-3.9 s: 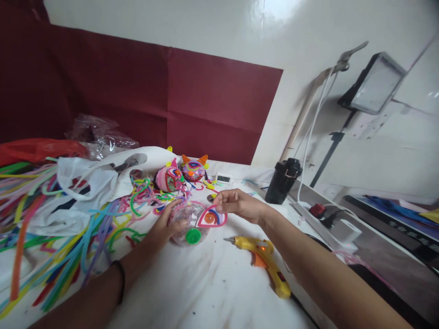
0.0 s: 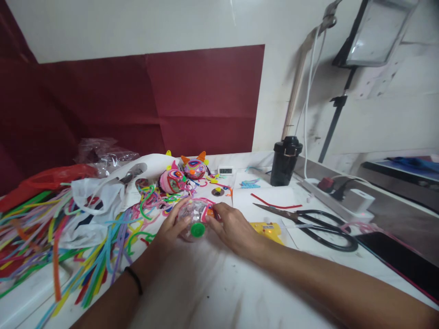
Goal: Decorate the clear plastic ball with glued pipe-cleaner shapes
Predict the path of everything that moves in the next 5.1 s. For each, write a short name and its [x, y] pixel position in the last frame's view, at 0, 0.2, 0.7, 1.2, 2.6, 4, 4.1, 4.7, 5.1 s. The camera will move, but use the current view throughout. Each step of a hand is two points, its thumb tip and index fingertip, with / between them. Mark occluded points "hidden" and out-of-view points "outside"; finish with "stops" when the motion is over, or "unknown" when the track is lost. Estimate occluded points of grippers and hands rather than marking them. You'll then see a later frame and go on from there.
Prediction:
pink-rimmed pipe-cleaner eye shape: [206, 215] [206, 215] [205, 215] [205, 216] [195, 215] [200, 216] [199, 216] [193, 220] [199, 220]
left hand: [190, 214]/[188, 197] [187, 214]/[188, 199] [195, 219]/[185, 202] [193, 217]/[185, 200] [183, 216]/[180, 198] [182, 217]/[174, 197] [183, 218]/[175, 197] [182, 219]/[179, 199] [186, 221]/[183, 202]
right hand: [207, 216]/[210, 217] [206, 217]/[209, 217] [203, 219]/[207, 216] [214, 208]/[209, 215] [208, 218]/[201, 203] [211, 216]/[205, 212] [210, 217]/[205, 213] [208, 220]/[200, 216] [212, 227]/[201, 214]

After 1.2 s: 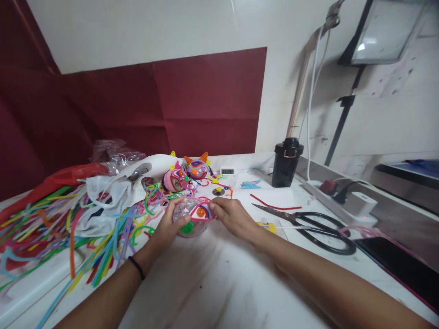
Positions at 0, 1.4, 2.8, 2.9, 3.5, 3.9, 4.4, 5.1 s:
pink-rimmed pipe-cleaner eye shape: [202, 213] [192, 212] [196, 213] [195, 213] [190, 216] [195, 216] [198, 215] [199, 218]
left hand: [190, 213]/[185, 198] [181, 212]/[180, 196] [180, 213]/[175, 194] [181, 214]/[175, 195] [180, 214]/[179, 197] [184, 217]/[183, 200] [184, 217]/[185, 200] [185, 227]/[185, 199]
right hand: [211, 206]/[206, 212] [205, 216]/[199, 201] [207, 213]/[201, 210] [206, 215]/[201, 211] [205, 217]/[198, 213] [208, 223]/[197, 211] [195, 218]/[192, 207] [197, 219]/[193, 211]

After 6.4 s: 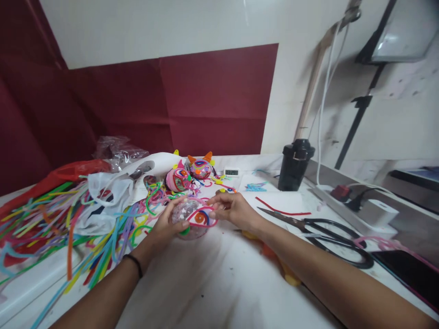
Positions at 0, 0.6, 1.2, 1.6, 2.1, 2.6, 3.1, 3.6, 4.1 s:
pink-rimmed pipe-cleaner eye shape: [202, 218] [198, 218] [196, 217] [197, 218] [197, 218] [199, 217] [200, 216] [202, 211] [196, 200]
left hand: [189, 221]/[186, 199] [188, 219]/[184, 196] [186, 218]/[182, 196] [187, 218]/[183, 196] [188, 218]/[178, 191] [190, 218]/[186, 194] [189, 217]/[186, 194] [189, 213]/[185, 194] [184, 206]/[183, 194]
right hand: [205, 217]/[207, 208] [201, 215]/[211, 212] [201, 216]/[210, 211] [202, 217]/[211, 210] [203, 217]/[211, 211] [205, 217]/[212, 211] [209, 214]/[215, 208] [210, 209]/[216, 207] [209, 195]/[204, 190]

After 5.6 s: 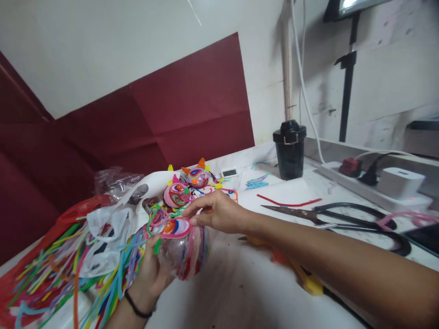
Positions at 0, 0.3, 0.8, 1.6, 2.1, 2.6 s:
clear plastic ball with green cap: [182, 249] [189, 250] [191, 251] [193, 250] [195, 251] [197, 253]
pink-rimmed pipe-cleaner eye shape: [174, 228] [182, 229] [191, 236] [202, 241] [207, 244] [219, 253]
left hand: [169, 232]/[173, 228] [174, 234]/[179, 234] [180, 240]/[184, 221] [191, 244]/[186, 222] [193, 247]/[187, 223] [201, 258]/[190, 227]
right hand: [189, 224]/[182, 219] [197, 226]/[189, 223] [204, 231]/[193, 233] [207, 236]/[198, 236] [210, 232]/[202, 228] [239, 247]/[229, 241]

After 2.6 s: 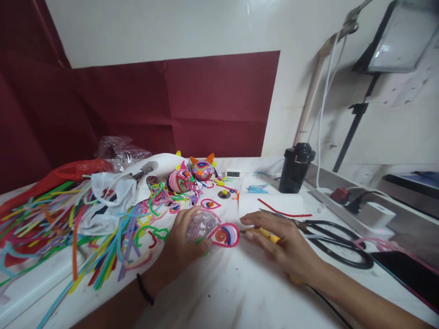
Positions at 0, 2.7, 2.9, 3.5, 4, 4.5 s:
pink-rimmed pipe-cleaner eye shape: [224, 236] [212, 216] stops
left hand: [208, 236]/[199, 209] [197, 217]/[188, 201] [197, 215]/[187, 200] [198, 216]/[192, 208] [195, 217]/[191, 209] [195, 217]/[191, 208]
right hand: [250, 232]/[241, 226] [336, 264]/[322, 252] [315, 288]/[305, 272] [281, 254]/[287, 259] [278, 251]/[286, 256] [272, 244]/[284, 257]

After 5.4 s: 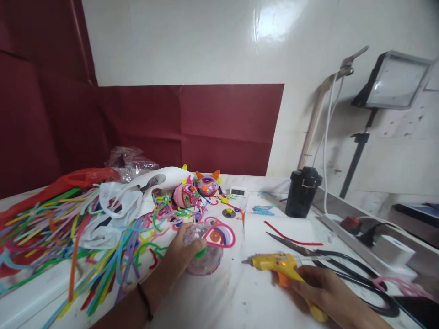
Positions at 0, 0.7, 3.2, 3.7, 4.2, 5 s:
clear plastic ball with green cap: [202, 249] [201, 249] [192, 240] stops
pink-rimmed pipe-cleaner eye shape: [219, 236] [218, 237] [240, 242] stops
left hand: [203, 238]/[198, 226] [204, 238]/[198, 226] [108, 260]/[109, 262] [77, 315]/outside [57, 323]/outside unknown
right hand: [285, 277]/[292, 289] [217, 254]/[208, 226] unknown

